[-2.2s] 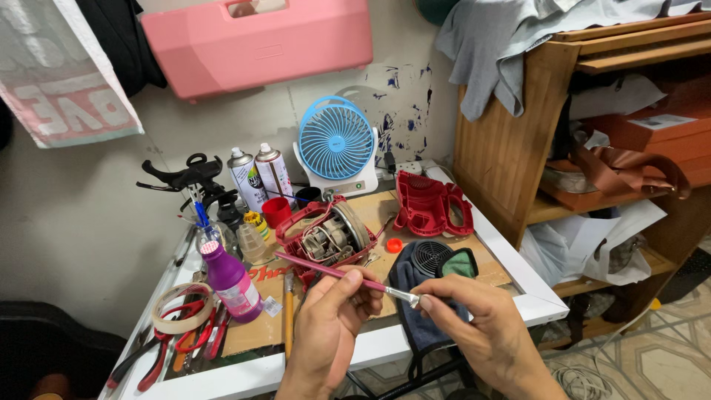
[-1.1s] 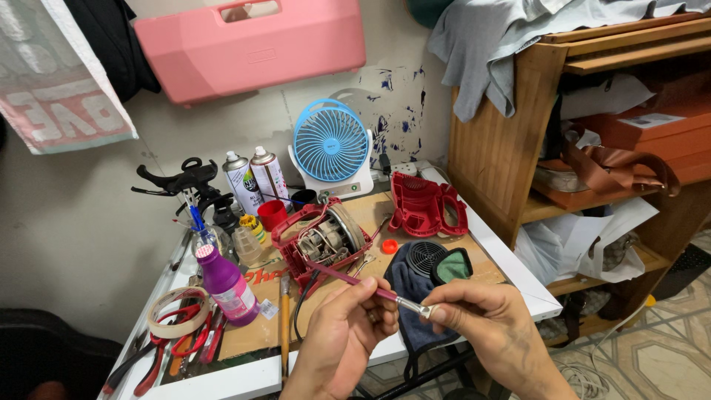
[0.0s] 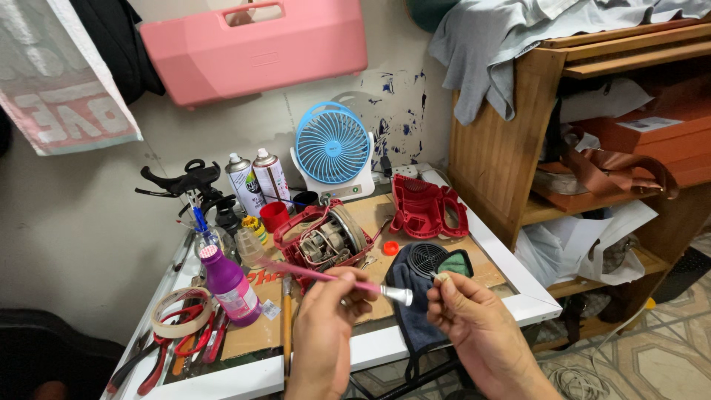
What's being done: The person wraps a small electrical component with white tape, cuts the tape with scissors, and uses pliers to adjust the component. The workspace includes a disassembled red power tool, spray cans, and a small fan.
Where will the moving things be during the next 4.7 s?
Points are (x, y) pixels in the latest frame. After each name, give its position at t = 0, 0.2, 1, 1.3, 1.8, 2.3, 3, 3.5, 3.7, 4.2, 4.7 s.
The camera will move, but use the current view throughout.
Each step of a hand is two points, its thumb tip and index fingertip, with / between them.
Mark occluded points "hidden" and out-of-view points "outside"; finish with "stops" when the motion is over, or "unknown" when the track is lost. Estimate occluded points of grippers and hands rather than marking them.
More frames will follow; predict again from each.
pink paintbrush handle with metal ferrule: (337, 280) (347, 272) (344, 265) (342, 272) (403, 275) (592, 302) (625, 345) (606, 339) (608, 338) (592, 335) (563, 322)
small cream bristle tip: (440, 278) (438, 278) (429, 275) (440, 269) (521, 277) (689, 336) (703, 375) (671, 353) (671, 350) (663, 352) (623, 327)
left hand: (344, 275)/(362, 276) (380, 280)/(388, 276) (389, 273)/(395, 266) (346, 266)/(351, 258) (424, 279)/(430, 278) (616, 310)/(614, 311) (664, 342)/(664, 338) (654, 338)/(644, 324) (656, 333)/(648, 322) (653, 339)/(637, 321) (610, 314)/(601, 302)
right hand: (451, 281)/(435, 284) (446, 282)/(433, 278) (436, 280)/(425, 278) (449, 273)/(437, 272) (530, 281)/(516, 280) (698, 333)/(680, 329) outside (691, 373)/(696, 349) (688, 372)/(696, 346) (679, 363)/(682, 346) (618, 337)/(610, 314)

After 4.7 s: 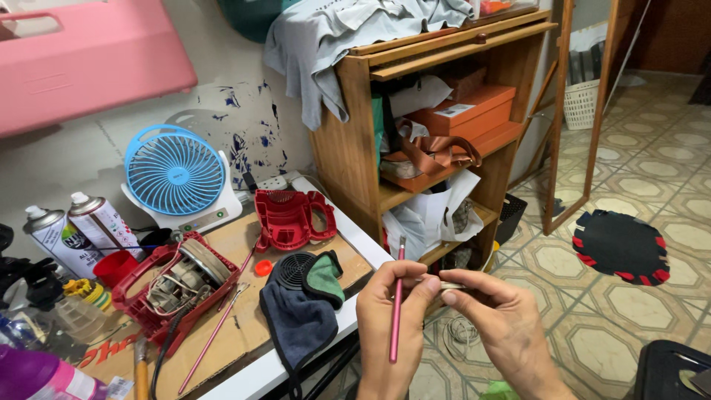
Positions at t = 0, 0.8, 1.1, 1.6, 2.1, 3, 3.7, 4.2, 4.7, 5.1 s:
pink paintbrush handle with metal ferrule: (398, 300) (391, 301) (370, 305) (250, 339) outside outside stops
small cream bristle tip: (448, 286) (433, 280) (406, 281) (296, 308) (209, 347) (122, 383) (131, 327) (213, 290) (222, 278) (210, 292)
roll of white masking tape: outside outside outside outside outside outside (169, 399) (223, 343) (234, 354) (230, 370)
left hand: (434, 280)/(428, 271) (424, 278)/(419, 277) (398, 277)/(395, 276) (283, 318)/(280, 305) outside outside outside (224, 385)/(230, 370) (209, 367)/(228, 351) (204, 365)/(223, 357)
right hand: (448, 294)/(442, 276) (443, 281)/(430, 265) (419, 284)/(408, 276) (313, 305)/(306, 299) (217, 346)/(217, 344) (133, 379)/(133, 376) (146, 326)/(143, 319) (223, 284)/(216, 293) (236, 283)/(235, 276) (223, 290)/(221, 284)

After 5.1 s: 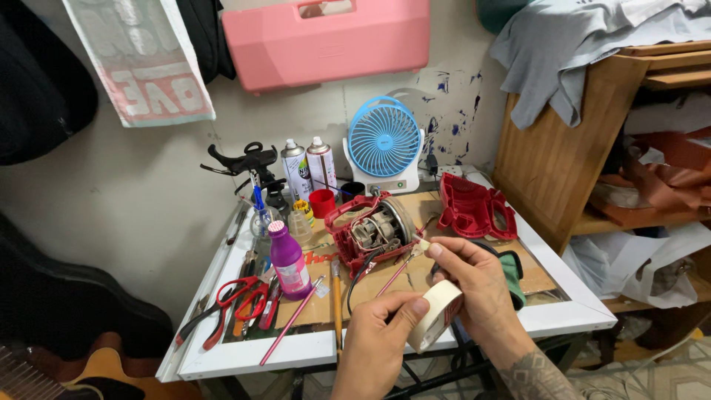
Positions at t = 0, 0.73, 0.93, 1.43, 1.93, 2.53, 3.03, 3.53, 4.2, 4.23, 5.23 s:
small cream bristle tip: (423, 246) (424, 247) (420, 249) (419, 255) (423, 257) (441, 248) (423, 263) (448, 233) (447, 226) (447, 227) (440, 225)
roll of white masking tape: (437, 316) (448, 316) (450, 315) (455, 328) (459, 329) (474, 316) (470, 334) (472, 305) (466, 300) (465, 300) (460, 298)
left hand: (424, 301)/(430, 302) (459, 350)/(447, 317) (463, 354)/(443, 322) (428, 339)/(447, 329) (433, 339)/(458, 319) (439, 338)/(456, 312) (457, 342)/(456, 324) (432, 360)/(425, 356) (431, 312)/(431, 320) (430, 314)/(431, 323) (325, 324)/(336, 325)
right hand: (438, 247)/(432, 243) (437, 250)/(433, 245) (433, 252)/(430, 247) (432, 258)/(430, 255) (436, 258)/(431, 257) (455, 249)/(449, 249) (436, 264)/(432, 260) (461, 238)/(456, 234) (459, 232)/(454, 224) (460, 230)/(456, 223) (454, 229)/(450, 225)

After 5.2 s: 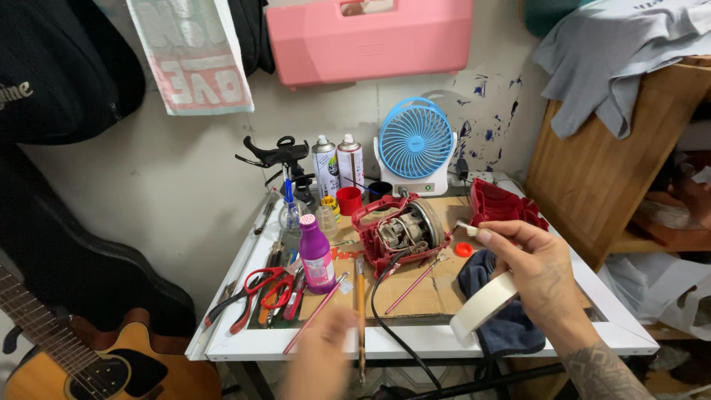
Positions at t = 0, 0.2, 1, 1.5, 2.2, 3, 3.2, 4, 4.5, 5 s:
small cream bristle tip: (470, 230) (455, 234) (462, 257) (446, 265) (438, 273) (418, 285) (419, 269) (339, 240) (370, 258) (403, 278)
roll of white masking tape: (487, 306) (482, 312) (492, 322) (500, 328) (514, 336) (496, 340) (489, 327) (348, 292) (318, 281) (324, 288)
red-handled scissors: (272, 283) (275, 284) (260, 262) (347, 366) (407, 384) (425, 382) (416, 389) (247, 344) (263, 321) (312, 320)
small piece of white tape: hidden hidden hidden hidden hidden hidden (478, 399) (304, 317) (317, 292) (369, 300)
left hand: (345, 320)/(355, 321) (272, 291)/(268, 275) (252, 276)/(243, 253) (330, 388)/(351, 363) (386, 391)/(404, 386) (401, 394)/(415, 391) (392, 396)/(407, 395) (233, 367)/(253, 358) (250, 346)/(269, 342) (298, 338)/(315, 339)
right hand: (485, 235)/(480, 230) (472, 240)/(466, 235) (474, 261)/(466, 257) (454, 267)/(451, 274) (449, 270)/(442, 268) (430, 279)/(423, 281) (436, 268)/(427, 266) (349, 244)/(347, 237) (359, 281)/(354, 280) (379, 337)/(373, 324)

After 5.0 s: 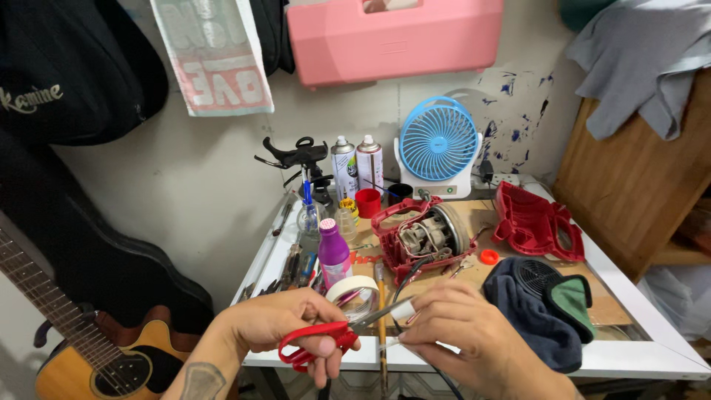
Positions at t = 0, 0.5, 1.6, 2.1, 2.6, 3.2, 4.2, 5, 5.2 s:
small cream bristle tip: (434, 286) (472, 310) (475, 310) (485, 308) (476, 286) (492, 271) (514, 270) (478, 299) (480, 299)
red-handled scissors: (345, 330) (374, 284) (460, 297) (436, 307) (423, 313) (444, 353) (441, 354) (446, 357) (447, 357)
small piece of white tape: (402, 310) (463, 312) (468, 305) (468, 309) (472, 303) (481, 293) (466, 294) stops
left hand: (329, 347)/(345, 347) (387, 306)/(384, 275) (467, 319)/(447, 274) (459, 319)/(428, 281) (447, 336)/(419, 302) (451, 375)/(434, 333) (452, 379)/(436, 336) (458, 381)/(440, 336) (459, 383)/(443, 336)
right hand: (413, 350)/(407, 337) (489, 320)/(483, 309) (492, 317)/(485, 306) (502, 316)/(492, 305) (496, 299)/(490, 286) (511, 283)/(498, 272) (533, 280)/(520, 273) (496, 311)/(489, 297) (495, 311)/(490, 298)

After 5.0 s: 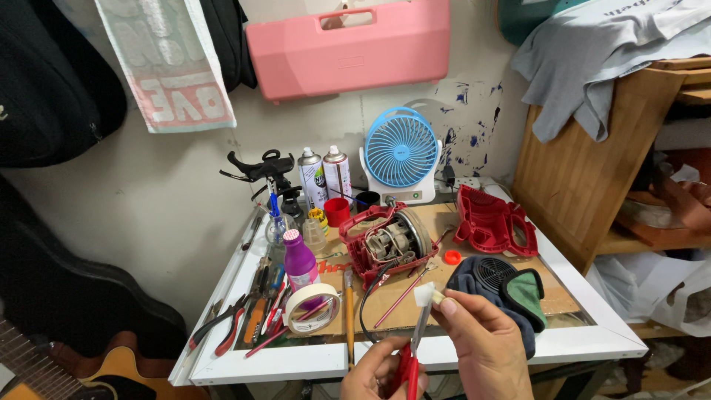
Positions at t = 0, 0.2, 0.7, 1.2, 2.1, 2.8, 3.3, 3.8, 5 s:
small cream bristle tip: (437, 297) (439, 297) (437, 303) (438, 312) (436, 310) (437, 309) (445, 307) (447, 294) (435, 292)
right hand: (454, 307)/(447, 294) (453, 307)/(449, 295) (454, 310)/(449, 298) (454, 316)/(448, 308) (454, 316)/(449, 307) (452, 314)/(449, 306) (461, 311)/(456, 302) (463, 299)/(460, 286) (451, 297)/(446, 288)

